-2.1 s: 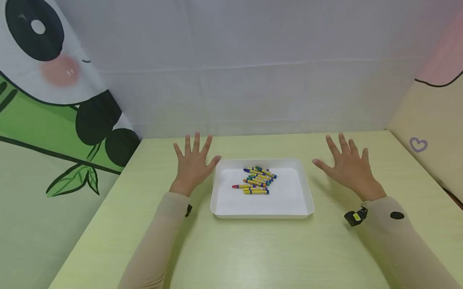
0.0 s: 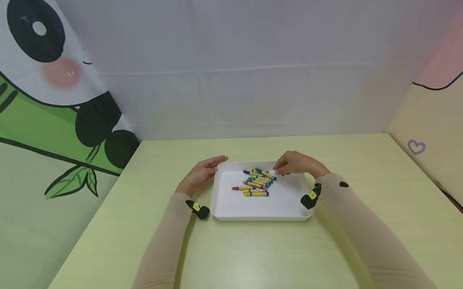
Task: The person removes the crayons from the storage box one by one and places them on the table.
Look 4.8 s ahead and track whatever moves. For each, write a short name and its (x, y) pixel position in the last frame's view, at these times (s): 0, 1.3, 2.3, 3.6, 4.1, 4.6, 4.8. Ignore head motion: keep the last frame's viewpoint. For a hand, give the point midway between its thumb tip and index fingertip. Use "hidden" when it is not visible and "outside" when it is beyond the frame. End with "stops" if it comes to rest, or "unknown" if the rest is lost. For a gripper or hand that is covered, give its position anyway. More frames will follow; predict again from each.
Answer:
dark green crayon: (265, 174) (266, 173) (274, 168) (321, 167) (326, 171) stops
right hand: (269, 171) (266, 177) (276, 172) (320, 173) (325, 177) stops

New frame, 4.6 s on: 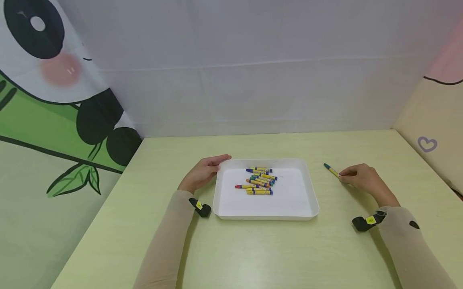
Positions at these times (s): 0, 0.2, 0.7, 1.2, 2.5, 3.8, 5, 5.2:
yellow crayon: (259, 193) (259, 193) (259, 193) (259, 193) (259, 193) (259, 193) (271, 166) (277, 164)
right hand: (331, 177) (332, 177) (330, 172) (311, 160) (269, 170) (266, 178) (274, 170) (280, 168)

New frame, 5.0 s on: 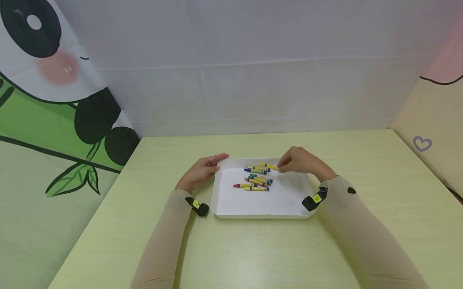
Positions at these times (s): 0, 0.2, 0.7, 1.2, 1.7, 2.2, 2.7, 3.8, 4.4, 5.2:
yellow crayon: (270, 166) (275, 164) (299, 161) (323, 163) (336, 165) (339, 169) (338, 170) hidden hidden (340, 172)
right hand: (272, 169) (278, 168) (300, 166) (321, 169) (335, 171) (339, 175) (339, 175) (312, 161) (275, 163) (262, 180)

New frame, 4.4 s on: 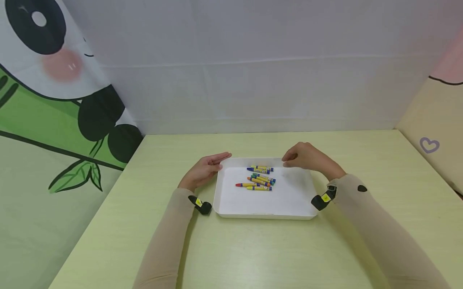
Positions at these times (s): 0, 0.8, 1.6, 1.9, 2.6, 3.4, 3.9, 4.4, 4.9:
blue crayon: (263, 177) (263, 177) (263, 176) (264, 174) (281, 168) (324, 164) (343, 168) (350, 169) (349, 172)
right hand: (278, 163) (265, 179) (264, 178) (267, 176) (284, 171) (326, 169) (344, 174) (351, 175) (350, 177)

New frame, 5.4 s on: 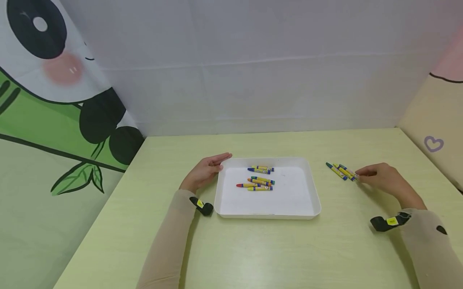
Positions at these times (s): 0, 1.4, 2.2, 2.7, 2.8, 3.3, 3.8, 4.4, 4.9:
teal green crayon: (263, 180) (263, 180) (263, 180) (262, 176) (263, 176) (263, 175) (267, 170) (284, 165) (304, 161)
right hand: (348, 175) (275, 162) (266, 175) (265, 178) (265, 178) (266, 176) (271, 172) (288, 167) (308, 164)

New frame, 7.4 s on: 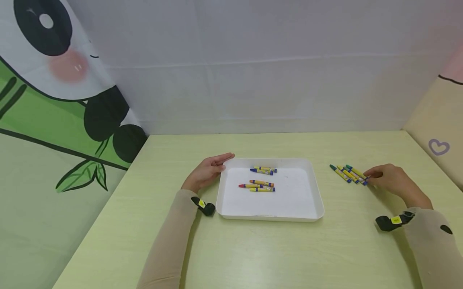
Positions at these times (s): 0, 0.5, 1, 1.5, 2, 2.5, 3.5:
right hand: (358, 178) (354, 173) (332, 161) (301, 162) (275, 169) (264, 177) (262, 183)

